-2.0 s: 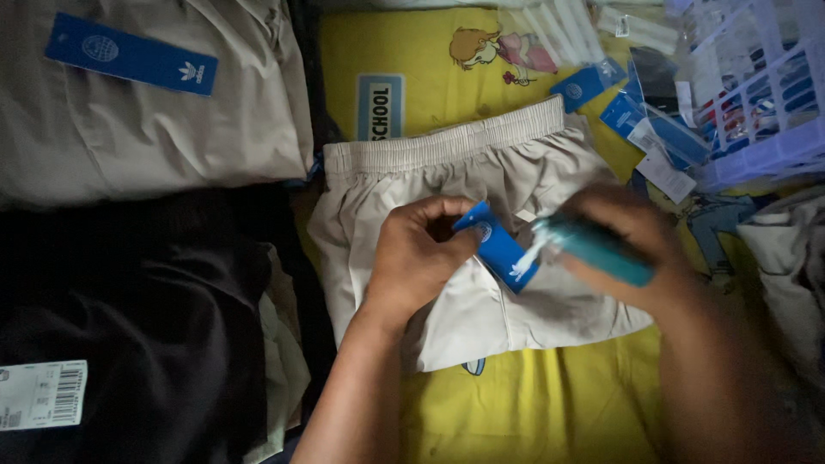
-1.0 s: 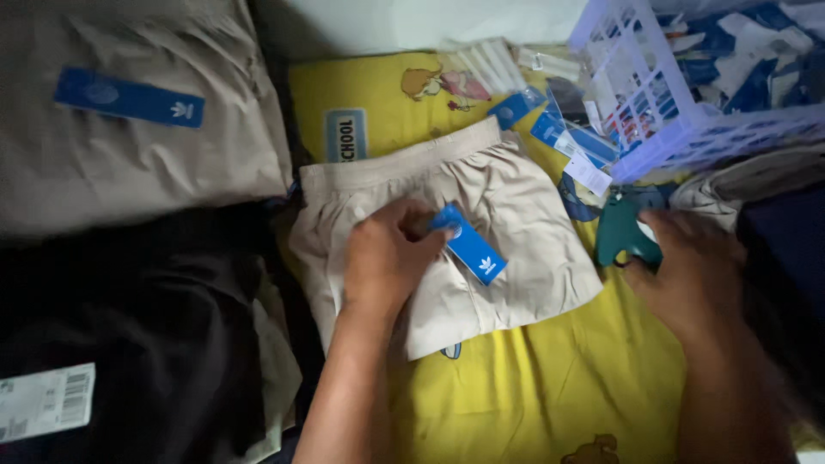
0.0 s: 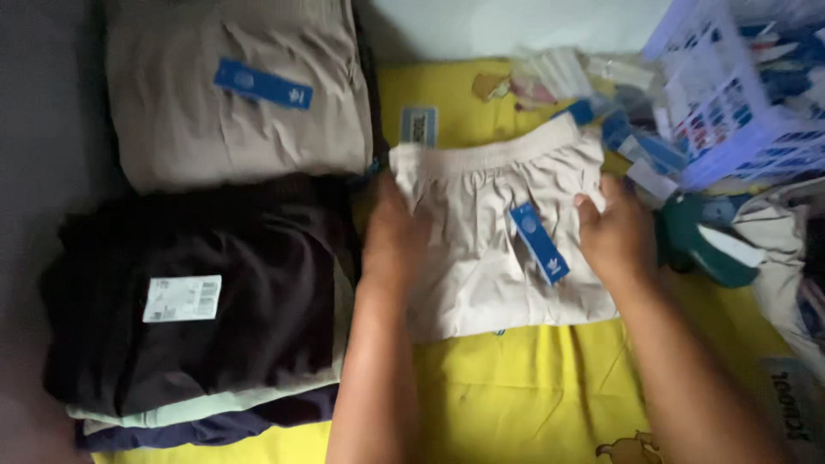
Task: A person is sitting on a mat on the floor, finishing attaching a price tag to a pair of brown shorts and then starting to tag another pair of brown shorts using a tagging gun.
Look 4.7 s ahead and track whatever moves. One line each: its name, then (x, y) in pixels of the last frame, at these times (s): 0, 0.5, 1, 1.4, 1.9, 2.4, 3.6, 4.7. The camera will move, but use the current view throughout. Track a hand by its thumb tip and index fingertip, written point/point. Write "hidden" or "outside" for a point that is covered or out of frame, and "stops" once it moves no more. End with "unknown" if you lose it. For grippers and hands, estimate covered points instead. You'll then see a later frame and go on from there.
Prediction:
beige shorts: (496, 232) (482, 249) (414, 293) (136, 370) (15, 409) (84, 377) outside (662, 374)
blue Adidas logo tag: (539, 242) (532, 227) (506, 227) (311, 235) (241, 290) (237, 277) stops
left hand: (426, 213)/(395, 179) (449, 265)/(420, 231) (373, 299)/(328, 236) (142, 321)/(77, 236) (40, 299)/outside (186, 323)/(133, 252) (185, 311)/(102, 234) (536, 334)/(540, 304)
right hand: (582, 206)/(598, 195) (526, 255)/(542, 198) (485, 273)/(493, 199) (250, 303)/(282, 196) (210, 297)/(264, 180) (170, 376)/(170, 260) (213, 336)/(213, 242) (586, 316)/(586, 312)

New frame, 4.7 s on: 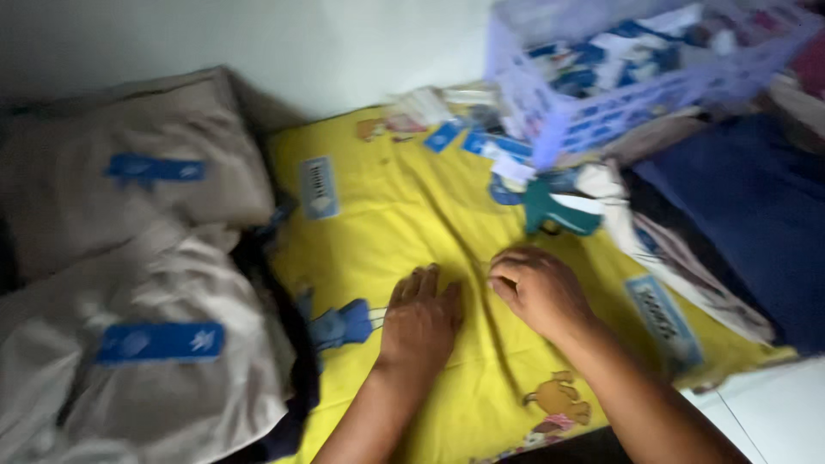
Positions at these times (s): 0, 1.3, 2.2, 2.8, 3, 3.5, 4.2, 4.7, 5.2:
navy blue shorts: (748, 213) (807, 222) (598, 309) (515, 305) (514, 307) (438, 271) (381, 246) (419, 256) (402, 237)
blue barcode price tag: hidden hidden (614, 232) hidden hidden hidden hidden hidden (445, 218)
left hand: (461, 320)/(459, 294) (567, 257)/(578, 267) (526, 274)/(525, 269) (459, 271)/(463, 256) (463, 274)/(454, 259) (371, 252)/(358, 243) (343, 242)/(398, 246) (366, 241)/(398, 216) (326, 252)/(331, 254)
right hand: (491, 289)/(492, 286) (715, 218)/(708, 218) (535, 357)/(530, 353) (599, 287)/(624, 266) (577, 288)/(603, 289) (511, 236)/(513, 222) (404, 301)/(371, 262) (484, 246)/(487, 237) (460, 214)/(483, 160)

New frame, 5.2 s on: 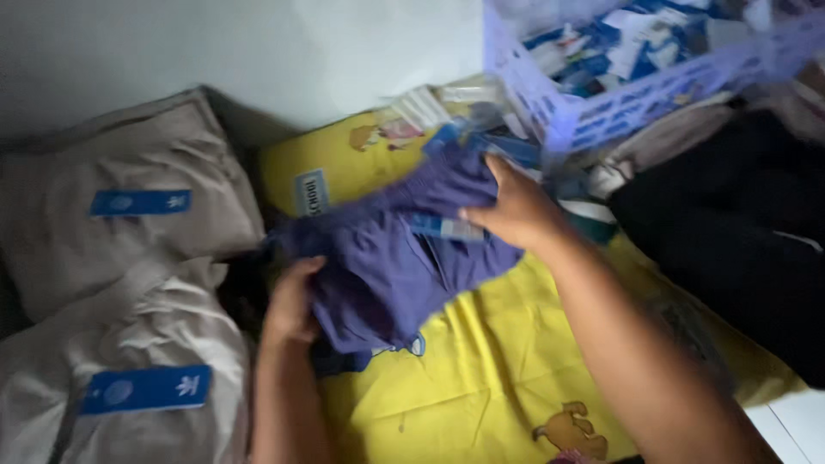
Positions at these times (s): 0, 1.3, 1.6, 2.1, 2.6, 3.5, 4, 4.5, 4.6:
navy blue shorts: (400, 251) (414, 254) (415, 256) (445, 227) (466, 209) (407, 250) (405, 248) (402, 252) (400, 252)
left hand: (323, 269)/(330, 269) (344, 266)/(292, 232) (358, 269)/(336, 271) (379, 257)/(388, 217) (361, 235)/(371, 230) (351, 247)/(333, 245) (341, 262)/(325, 251) (400, 275)/(367, 220) (414, 283)/(380, 233)
right hand: (461, 225)/(486, 163) (402, 297)/(398, 235) (398, 295)/(405, 228) (385, 256)/(394, 253) (461, 191)/(449, 203) (469, 208)/(460, 202) (479, 228)/(468, 203) (465, 216)/(472, 161) (422, 247)/(416, 205)

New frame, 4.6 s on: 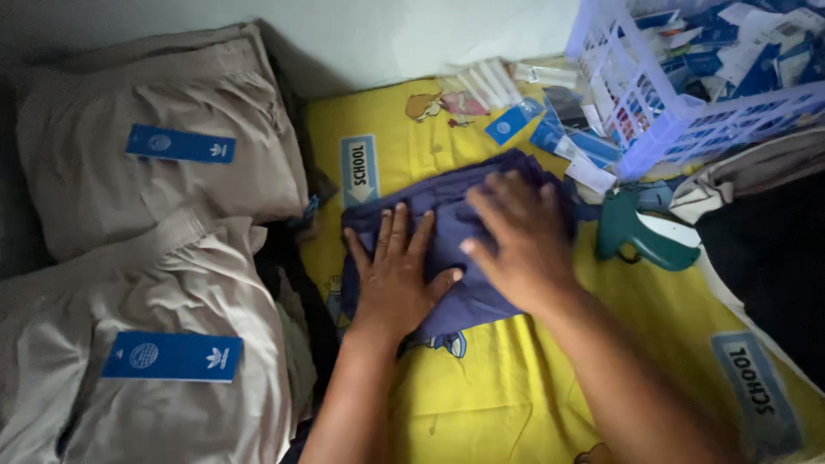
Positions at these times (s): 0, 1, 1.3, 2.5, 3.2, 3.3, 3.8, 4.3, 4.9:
navy blue shorts: (451, 245) (456, 245) (456, 245) (447, 249) (425, 274) (428, 277) (453, 255) (460, 245) (452, 249)
blue barcode price tag: hidden hidden hidden hidden (518, 276) (516, 283) (491, 272) hidden hidden
left hand: (463, 281)/(431, 220) (472, 290)/(434, 220) (471, 293)/(433, 219) (420, 241)/(416, 200) (368, 246)/(385, 231) (365, 251)/(377, 240) (366, 233)/(377, 229) (448, 276)/(453, 228) (472, 253)/(463, 240)
right hand: (476, 243)/(478, 196) (462, 253)/(484, 201) (486, 231)/(520, 183) (473, 223)/(479, 167) (484, 221)/(456, 197) (506, 223)/(465, 217) (510, 233)/(537, 197) (451, 271)/(452, 228) (468, 281)/(480, 201)

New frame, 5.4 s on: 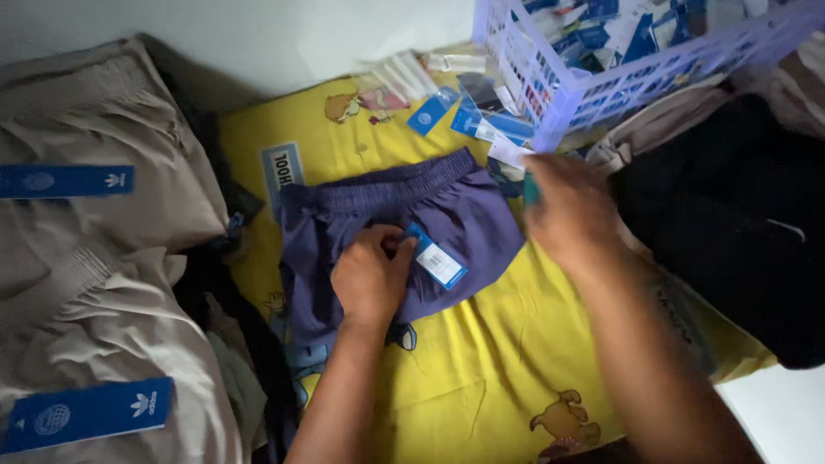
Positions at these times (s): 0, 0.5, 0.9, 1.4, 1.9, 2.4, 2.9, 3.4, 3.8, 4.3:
green tagging gun: (539, 193) (515, 180) (458, 232) (458, 235) (451, 229) (452, 229) (448, 232) (456, 234) stops
blue barcode price tag: (436, 258) (437, 260) (431, 260) (426, 260) (417, 253) (422, 255) (421, 257) (426, 260) stops
left hand: (414, 253)/(400, 244) (417, 253)/(402, 242) (408, 247)/(396, 235) (404, 253)/(395, 233) (399, 254)/(380, 218) (397, 253)/(376, 212) (387, 250)/(378, 207) (412, 249)/(382, 204) (415, 245)/(375, 196) (406, 246)/(363, 199)
right hand: (538, 214)/(523, 168) (529, 214)/(499, 177) (459, 261)/(452, 249) (457, 263)/(452, 253) (444, 259)/(439, 245) (461, 254)/(443, 246) (459, 262)/(440, 250) (467, 265)/(447, 253) stops

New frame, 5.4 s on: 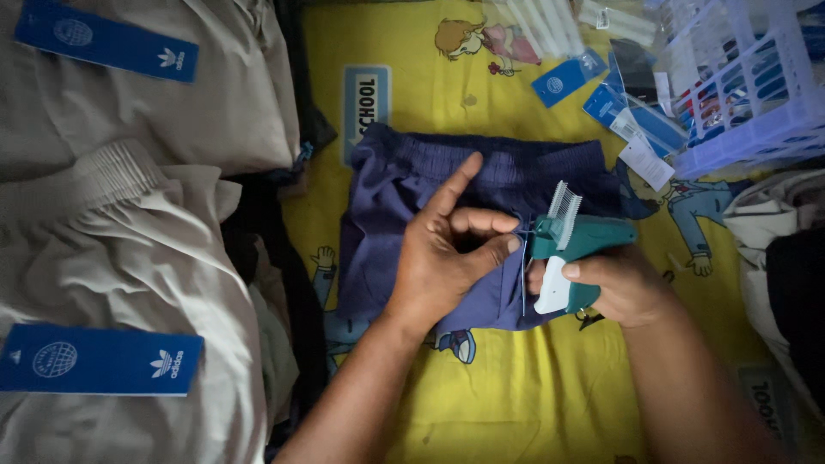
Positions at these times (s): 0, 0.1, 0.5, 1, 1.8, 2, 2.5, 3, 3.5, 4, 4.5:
green tagging gun: (577, 249) (578, 249) (580, 252) (577, 251) (570, 253) (570, 253) (573, 254) (574, 252) (668, 256) (669, 220) (687, 235)
blue barcode price tag: (525, 268) (524, 269) (528, 258) (525, 258) (521, 260) (519, 260) (524, 267) (522, 269) (505, 262) (526, 269) (520, 253)
left hand: (521, 250)/(479, 164) (522, 251)/(479, 166) (527, 252)/(485, 168) (521, 260)/(464, 162) (515, 245)/(445, 152) (514, 246)/(448, 152) (518, 253)/(453, 161) (520, 256)/(459, 163) (490, 254)/(444, 170) (505, 250)/(512, 227) (474, 244)/(467, 206)
right hand: (563, 284)/(539, 253) (559, 283)/(540, 250) (548, 289)/(532, 269) (554, 284)/(537, 287) (548, 286)/(530, 293) (543, 283)/(526, 291) (543, 281)/(538, 297) (543, 278)/(549, 292) (629, 276)/(614, 296) (680, 255)/(711, 195) (529, 245)/(531, 222)

